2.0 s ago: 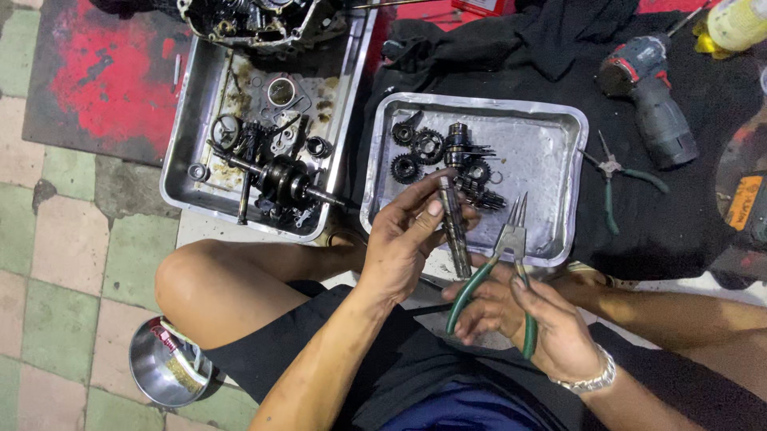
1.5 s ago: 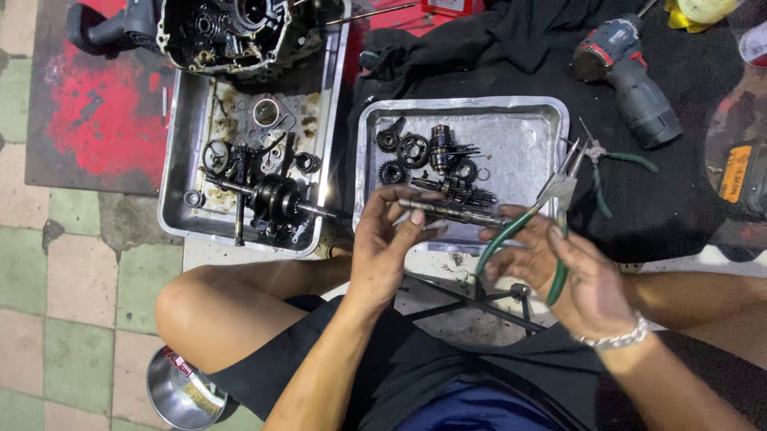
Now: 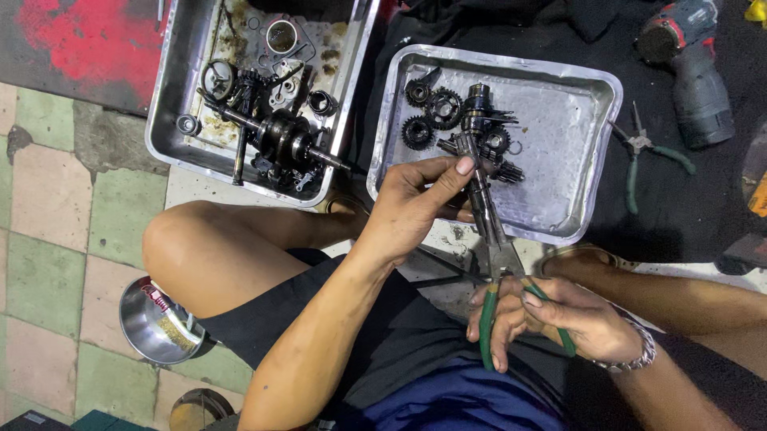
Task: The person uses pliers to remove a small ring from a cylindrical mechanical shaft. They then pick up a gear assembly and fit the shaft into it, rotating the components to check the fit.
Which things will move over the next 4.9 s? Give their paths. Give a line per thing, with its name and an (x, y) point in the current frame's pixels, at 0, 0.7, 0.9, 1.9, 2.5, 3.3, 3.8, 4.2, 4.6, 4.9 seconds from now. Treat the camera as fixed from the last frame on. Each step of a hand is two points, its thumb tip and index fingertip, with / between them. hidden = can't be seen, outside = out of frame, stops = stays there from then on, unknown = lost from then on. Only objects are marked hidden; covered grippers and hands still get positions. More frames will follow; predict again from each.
large green-handled snap ring pliers: (507, 275) (499, 277) (500, 278) (496, 275) (481, 284) (500, 284) stops
left hand: (466, 164)/(486, 168) (464, 163)/(489, 168) (467, 161)/(492, 167) (461, 163)/(485, 172) (469, 170)/(488, 175) (457, 167)/(467, 177) (458, 169)/(462, 182) (462, 173)/(462, 187) (459, 175)/(463, 185) (459, 176)/(459, 194)
right hand: (530, 294)/(478, 309) (523, 292)/(473, 313) (527, 294)/(471, 314) (514, 288)/(468, 309) (499, 296)/(464, 314) (523, 297)/(482, 329) (531, 294)/(485, 331) (530, 293)/(485, 327) (532, 290)/(505, 329) (526, 287)/(496, 333)

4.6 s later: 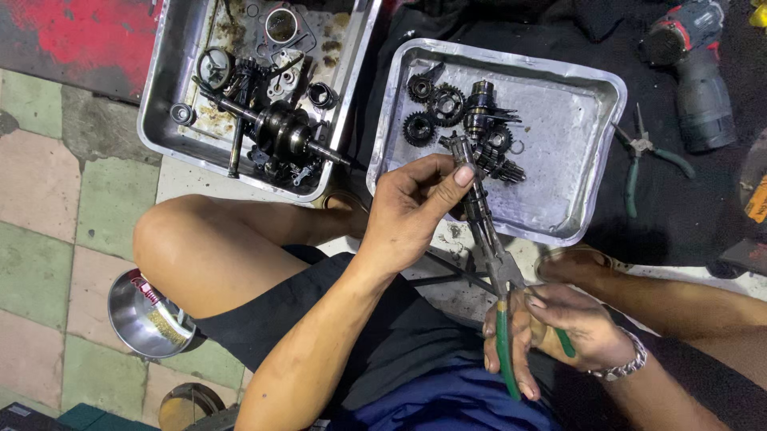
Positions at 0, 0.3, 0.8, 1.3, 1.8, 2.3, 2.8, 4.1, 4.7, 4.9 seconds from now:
splined metal shaft: (475, 194) (473, 193) (475, 196) (479, 203) (481, 203) (482, 209) (479, 217) (486, 216) (482, 224) (477, 208)
large green-handled snap ring pliers: (509, 289) (504, 285) (501, 285) (503, 289) (507, 287) (509, 296) (508, 299) (508, 295) (551, 259) (549, 241)
left hand: (467, 174)/(470, 183) (468, 174)/(465, 193) (468, 178)/(469, 188) (476, 185)/(477, 183) (477, 185)/(474, 199) (480, 190)/(466, 203) (484, 196)/(464, 206) (487, 193)/(475, 199) (485, 235)/(481, 211) (495, 226)/(481, 201)
right hand: (535, 293)/(506, 331) (530, 289)/(497, 334) (523, 297)/(479, 324) (518, 302)/(476, 331) (511, 294)/(489, 331) (514, 302)/(494, 346) (507, 323)/(500, 349) (505, 317)/(496, 342) (562, 281)/(562, 238) (560, 263)/(564, 221)

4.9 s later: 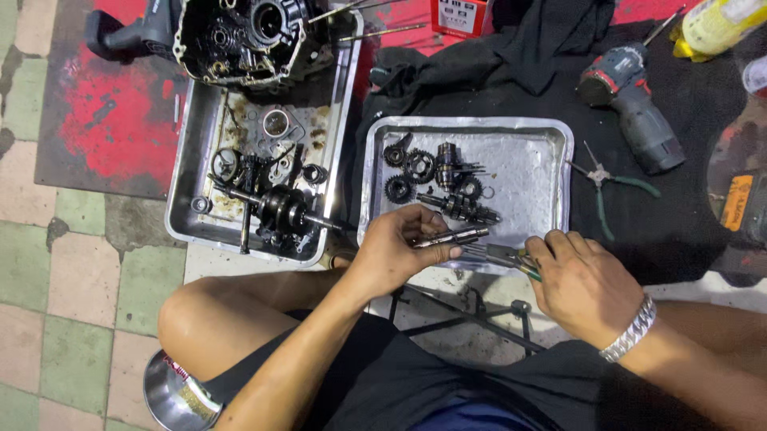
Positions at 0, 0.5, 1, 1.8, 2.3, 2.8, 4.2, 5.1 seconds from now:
splined metal shaft: (441, 239) (447, 237) (450, 233) (455, 223) (452, 222) (457, 238) (447, 265) (455, 269)
large green-handled snap ring pliers: (521, 261) (526, 257) (525, 254) (531, 241) (513, 268) (509, 277) (499, 304) (517, 309)
left hand: (457, 253)/(445, 233) (458, 249)/(458, 228) (457, 240)/(459, 223) (442, 227)/(452, 223) (442, 226)/(454, 230) (450, 233)/(459, 241) (452, 259)/(450, 271) (456, 269)/(462, 268)
right hand: (535, 280)/(531, 241) (533, 272)/(528, 234) (531, 270)/(532, 234) (535, 262)/(546, 254) (523, 284)/(492, 293) (523, 286)/(495, 309) (513, 310)/(502, 345) (523, 317)/(526, 340)

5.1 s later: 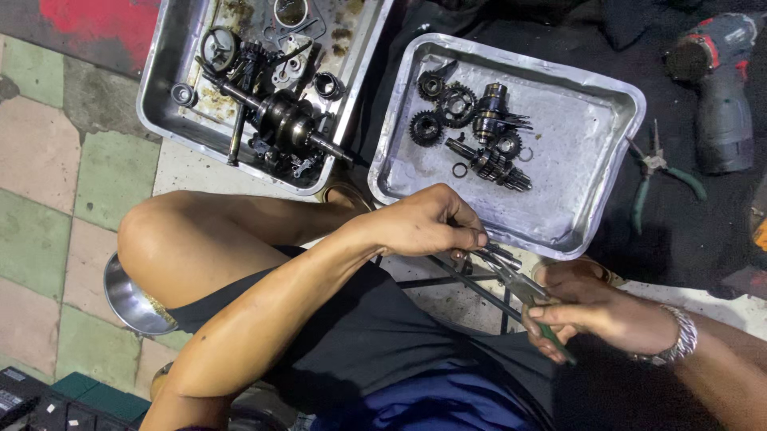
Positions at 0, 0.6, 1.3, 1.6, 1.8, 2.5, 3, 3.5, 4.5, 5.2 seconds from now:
large green-handled snap ring pliers: (531, 297) (539, 293) (543, 291) (545, 280) (547, 279) (557, 281) (555, 269) (555, 265) stops
left hand: (479, 244)/(484, 243) (490, 238)/(490, 248) (483, 246)/(484, 238) (490, 246)/(494, 233) (486, 249)/(504, 223) (498, 251)/(500, 243) (503, 263)/(495, 226) (508, 249)/(499, 230) (506, 253)/(493, 227) (496, 254)/(485, 232)
right hand: (538, 308)/(531, 329) (543, 307)/(534, 321) (532, 305)/(553, 325) (545, 296)/(548, 275) (540, 295)/(549, 276) (559, 300)/(562, 271) (566, 290)/(569, 254) (566, 288)/(562, 243) (559, 279)/(561, 243) (569, 282)/(565, 247)

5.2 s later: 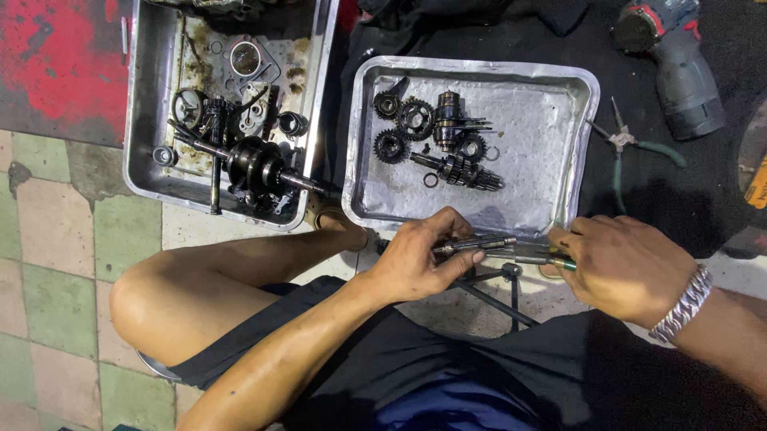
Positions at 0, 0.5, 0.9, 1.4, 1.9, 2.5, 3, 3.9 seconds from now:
splined metal shaft: (463, 245) (472, 251) (475, 259) (481, 268) (436, 251) (465, 247) (465, 245) (430, 189)
large green-handled snap ring pliers: (545, 254) (551, 261) (557, 273) (560, 277) (598, 219) (529, 233) (528, 229) (501, 250)
left hand: (477, 258)/(465, 237) (475, 268)/(471, 242) (472, 278)/(478, 249) (465, 285)/(481, 274) (440, 260)/(436, 253) (474, 266)/(471, 232) (478, 263)/(476, 225) (403, 162)/(414, 165)
right hand: (561, 274)/(556, 238) (565, 280)/(559, 255) (550, 297)/(551, 270) (573, 310)/(565, 292) (594, 251)/(602, 243) (499, 255)/(509, 267) (498, 248)/(518, 266) (503, 270)/(474, 271)

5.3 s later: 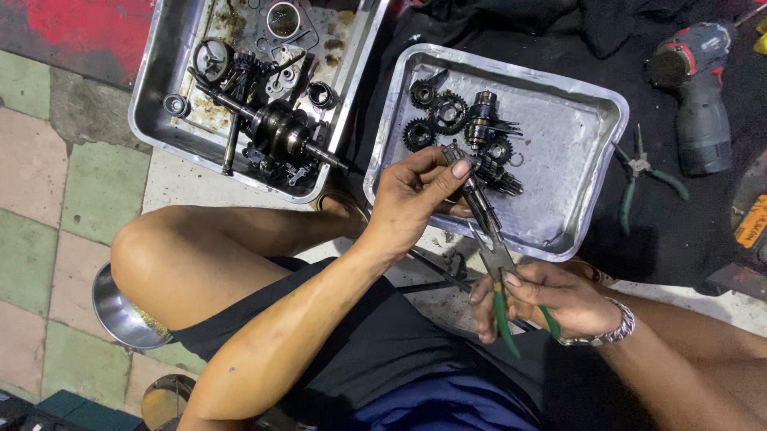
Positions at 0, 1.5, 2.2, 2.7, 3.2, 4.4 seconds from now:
splined metal shaft: (473, 192) (475, 201) (475, 200) (473, 206) (471, 207) (511, 210)
large green-handled snap ring pliers: (501, 271) (502, 277) (504, 277) (500, 282) (491, 279) (559, 237)
left hand: (460, 167)/(462, 178) (468, 176)/(465, 188) (464, 177)/(468, 185) (467, 182)/(463, 197) (470, 182)/(465, 185) (499, 232)/(505, 206)
right hand: (515, 279)/(477, 301) (513, 286)/(470, 295) (513, 279)/(483, 308) (489, 295)/(497, 315) (474, 285)/(480, 310) (542, 247)/(508, 252)

